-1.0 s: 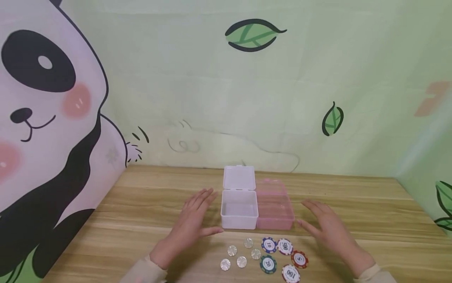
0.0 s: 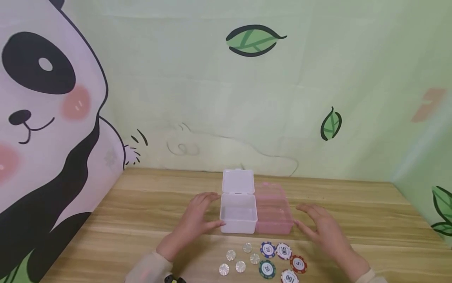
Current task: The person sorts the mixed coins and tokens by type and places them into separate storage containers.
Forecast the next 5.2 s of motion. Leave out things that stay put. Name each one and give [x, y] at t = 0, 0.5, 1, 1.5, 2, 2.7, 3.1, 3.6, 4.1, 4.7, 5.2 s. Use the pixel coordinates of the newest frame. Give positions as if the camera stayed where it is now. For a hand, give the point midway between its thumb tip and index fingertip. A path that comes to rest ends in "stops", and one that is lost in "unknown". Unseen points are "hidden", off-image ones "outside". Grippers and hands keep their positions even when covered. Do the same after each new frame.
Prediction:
silver coin: [254, 259] [254, 259] [254, 259] [254, 259] [254, 259] [252, 259] [253, 257] hidden hidden [237, 211] hidden
right hand: [288, 208] [280, 215] [264, 232] [251, 245] [249, 251] [249, 250] [248, 248] [248, 248] [246, 224] [234, 204] [229, 210]

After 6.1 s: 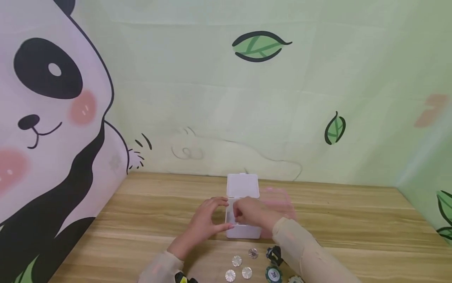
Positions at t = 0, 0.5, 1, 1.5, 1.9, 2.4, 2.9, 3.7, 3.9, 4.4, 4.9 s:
silver coin: [246, 273] [246, 273] [246, 273] [246, 273] [246, 273] [245, 272] [246, 271] [247, 264] [247, 255] [250, 232] [245, 218]
right hand: [233, 212] [237, 206] [241, 228] [241, 254] [242, 262] [242, 262] [242, 261] [245, 252] [245, 244] [248, 223] [244, 211]

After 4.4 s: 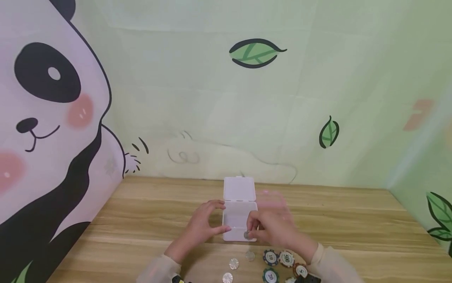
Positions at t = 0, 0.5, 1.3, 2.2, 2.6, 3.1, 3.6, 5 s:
silver coin: [247, 235] [243, 221] [233, 220] hidden hidden hidden hidden [236, 225]
right hand: [245, 226] [241, 214] [230, 212] [233, 215] [233, 214] [233, 210] [234, 210] [226, 257]

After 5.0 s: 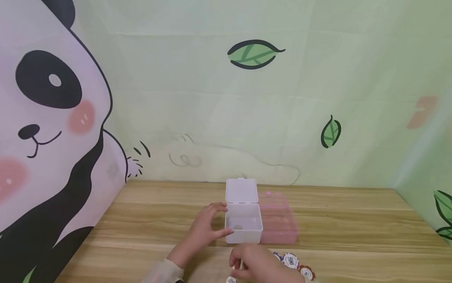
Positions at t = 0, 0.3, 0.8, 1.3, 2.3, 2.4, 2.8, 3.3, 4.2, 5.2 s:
silver coin: [231, 281] [231, 281] [231, 281] [230, 281] [230, 280] [230, 280] [230, 280] [227, 281] [233, 245] [236, 221]
right hand: [229, 261] [228, 266] [228, 270] [229, 270] [229, 269] [228, 269] [227, 269] [226, 268] [232, 235] [235, 214]

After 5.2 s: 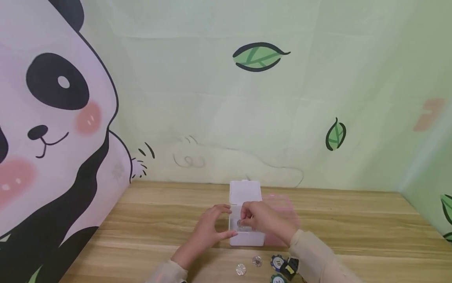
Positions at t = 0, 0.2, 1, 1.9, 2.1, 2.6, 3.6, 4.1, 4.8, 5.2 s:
right hand: [238, 216] [237, 217] [238, 220] [238, 217] [238, 217] [239, 214] [237, 235] [236, 248] [236, 257] [236, 259]

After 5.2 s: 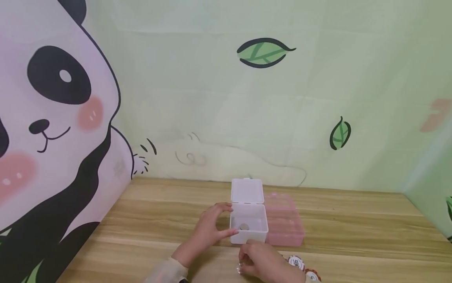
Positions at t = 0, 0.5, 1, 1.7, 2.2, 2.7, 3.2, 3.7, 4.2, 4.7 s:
silver coin: [240, 269] [241, 268] [241, 267] [242, 269] [242, 270] [245, 264] [248, 251] [245, 233] [245, 222] [244, 224]
right hand: [237, 257] [237, 258] [238, 258] [236, 257] [236, 257] [239, 252] [242, 240] [241, 224] [241, 212] [239, 214]

